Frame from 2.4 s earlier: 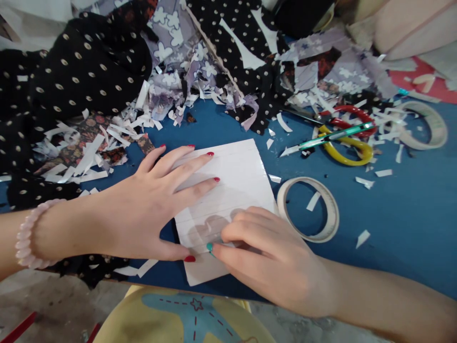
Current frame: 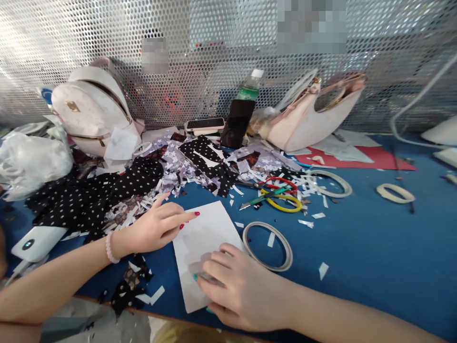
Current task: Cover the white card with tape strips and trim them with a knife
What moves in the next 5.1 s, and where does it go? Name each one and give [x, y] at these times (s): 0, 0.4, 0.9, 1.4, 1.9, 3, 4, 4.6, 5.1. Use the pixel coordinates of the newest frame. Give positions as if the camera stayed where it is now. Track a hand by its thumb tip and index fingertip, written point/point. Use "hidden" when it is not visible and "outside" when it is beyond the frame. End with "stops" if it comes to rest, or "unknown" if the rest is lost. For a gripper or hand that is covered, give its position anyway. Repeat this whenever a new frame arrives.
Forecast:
white card: [208, 251] [211, 242] [213, 239] [213, 237] [214, 238] [216, 234] stops
left hand: [176, 222]/[197, 217] [185, 243]/[200, 220] [186, 253]/[206, 241] [183, 258]/[204, 238] [190, 239]/[201, 225] [197, 257]/[206, 240] [196, 260]/[205, 243] [195, 259]/[205, 245] [197, 260]/[206, 248]
right hand: [203, 302]/[199, 282] [196, 288]/[198, 272] [213, 266]/[205, 261] [225, 255]/[233, 257] [219, 254]/[215, 256] [211, 257]/[208, 274] [212, 259]/[211, 271] [213, 262]/[211, 271] [211, 264]/[209, 273]

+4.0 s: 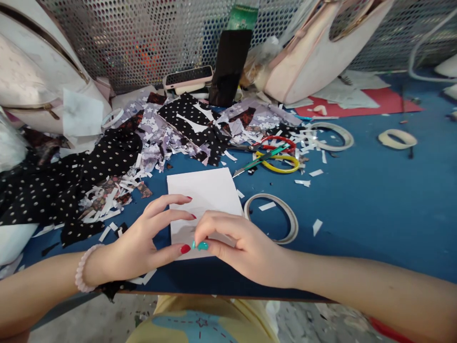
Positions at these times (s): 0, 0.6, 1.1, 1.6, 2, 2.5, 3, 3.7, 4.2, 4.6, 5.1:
white tape roll: [271, 219] [271, 219] [271, 219] [271, 219] [271, 219] [271, 219] [271, 219] [271, 219] [271, 219] [259, 216] [244, 213]
left hand: [184, 240]/[192, 221] [183, 239]/[192, 223] [185, 240]/[194, 226] [186, 248]/[187, 237] [176, 222]/[176, 231] [167, 259]/[169, 266] [163, 250]/[164, 264] [170, 233]/[196, 222] [177, 244]/[195, 213] [179, 247]/[193, 226] [177, 246]/[195, 240]
right hand: [201, 238]/[199, 252] [202, 241]/[199, 252] [200, 243]/[198, 254] [196, 244]/[197, 260] [217, 200]/[245, 223] [214, 214]/[214, 219] [211, 222]/[223, 228] [222, 227]/[225, 221] [230, 232]/[209, 201] [225, 236]/[202, 199] [236, 217]/[234, 216]

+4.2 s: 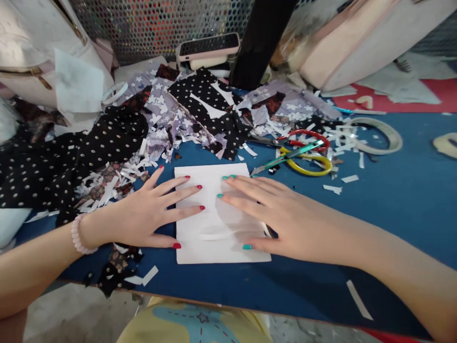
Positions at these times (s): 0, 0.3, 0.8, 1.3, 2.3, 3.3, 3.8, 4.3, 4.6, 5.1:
white tape roll: [270, 232] [268, 230] [266, 227] [272, 226] [285, 224] [298, 231] [293, 228] hidden hidden hidden
left hand: [179, 243]/[201, 212] [182, 249]/[198, 226] [180, 247]/[200, 242] [177, 254]/[199, 250] [177, 251]/[199, 243] [179, 239]/[198, 244] [176, 238]/[196, 246] [177, 244]/[197, 246] [176, 249]/[196, 246] [180, 238]/[199, 244]
right hand: [239, 235]/[219, 200] [232, 238]/[210, 197] [249, 221]/[247, 220] [265, 216]/[262, 233] [257, 215]/[271, 232] [260, 217]/[285, 239] [257, 212]/[273, 235] [257, 211]/[264, 232] [255, 215]/[260, 230] [255, 219]/[263, 228]

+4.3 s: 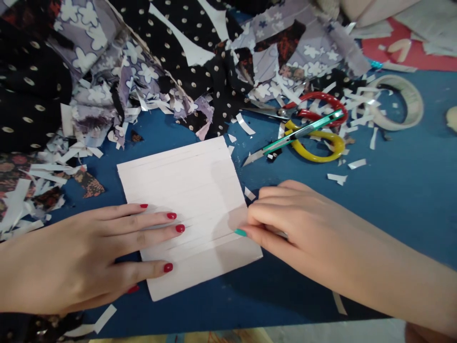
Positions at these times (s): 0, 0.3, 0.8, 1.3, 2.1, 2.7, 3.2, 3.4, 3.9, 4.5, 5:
white card: [189, 215] [188, 215] [191, 216] [188, 219] [189, 222] [185, 225] [186, 224] [186, 223] [185, 224] [189, 221] [190, 220]
white tape roll: hidden hidden hidden hidden hidden hidden hidden hidden hidden [351, 300] [342, 289]
left hand: [138, 276]/[168, 268] [137, 282]/[166, 269] [140, 271]/[170, 270] [163, 276]/[188, 254] [140, 287]/[178, 269] [142, 285]/[177, 270] [144, 287]/[175, 264] [144, 288]/[178, 263] [145, 287]/[179, 268] [148, 289]/[178, 269] [150, 295]/[181, 272]
right hand: [244, 215]/[251, 240] [241, 217]/[245, 237] [239, 219]/[249, 234] [212, 222]/[246, 226] [241, 228]/[279, 268] [243, 243]/[286, 295] [239, 273]/[290, 341] [235, 288]/outside [234, 296]/[291, 339] [239, 224]/[267, 241] [242, 221]/[274, 241]

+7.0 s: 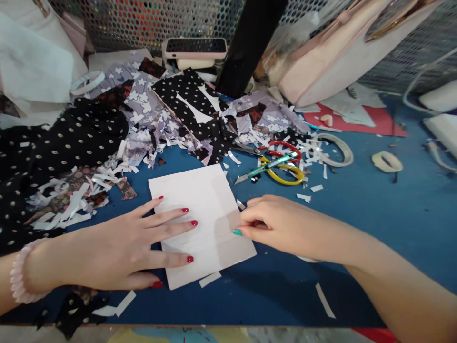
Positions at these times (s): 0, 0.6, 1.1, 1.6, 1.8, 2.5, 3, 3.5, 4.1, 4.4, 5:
white card: [199, 224] [194, 223] [191, 223] [194, 225] [195, 225] [195, 223] [194, 226] [204, 215] [184, 236] [171, 273] [170, 209]
white tape roll: [307, 255] [309, 254] [309, 254] [309, 254] [309, 254] [309, 254] [309, 254] [303, 261] [325, 275] [338, 283] [251, 278]
left hand: [163, 275]/[191, 263] [160, 272]/[189, 263] [159, 259]/[184, 263] [155, 260]/[181, 264] [156, 260]/[177, 261] [154, 255]/[183, 253] [156, 261]/[180, 247] [144, 245]/[177, 253] [68, 201]/[174, 197] [126, 198]/[150, 165] [130, 177]/[127, 141]
right hand: [234, 226]/[264, 240] [207, 230]/[236, 213] [180, 239]/[189, 198] [232, 218]/[236, 207] [242, 219]/[247, 220] [243, 221]/[253, 221] [238, 214]/[245, 222] [261, 218]/[267, 195] [270, 304]/[252, 296] outside/[224, 321] [234, 222]/[214, 217]

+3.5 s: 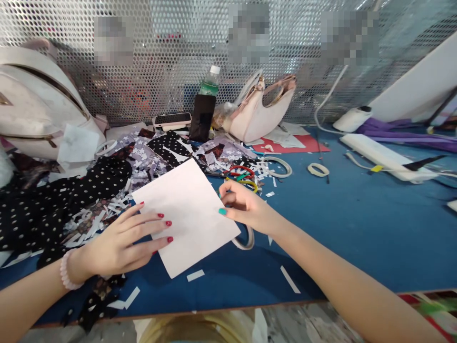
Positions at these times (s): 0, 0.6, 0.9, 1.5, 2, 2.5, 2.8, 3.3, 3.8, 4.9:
white card: [184, 215] [169, 222] [165, 251] [165, 220] [167, 212] stops
white tape roll: [242, 233] [250, 236] [254, 238] [226, 263] stops
green utility knife: [239, 178] [239, 178] [239, 178] [239, 178] [239, 178] [219, 191] [227, 203] [238, 198] [214, 223] [216, 220]
left hand: [148, 242]/[169, 241] [117, 202]/[165, 207] [138, 207]/[151, 191] [138, 200]/[136, 178] [160, 245]/[179, 233] [160, 246]/[178, 234] [159, 244]/[178, 233] [159, 244]/[178, 233] [157, 243]/[178, 240] [158, 244]/[178, 240]
right hand: [215, 211]/[222, 200] [216, 251]/[212, 256] [201, 293]/[199, 277] [210, 225]/[197, 223] [203, 245]/[203, 253] [228, 183]/[220, 188] [226, 192]/[223, 198] [238, 190]/[231, 198] [221, 214]/[217, 221] [230, 210]/[218, 217]

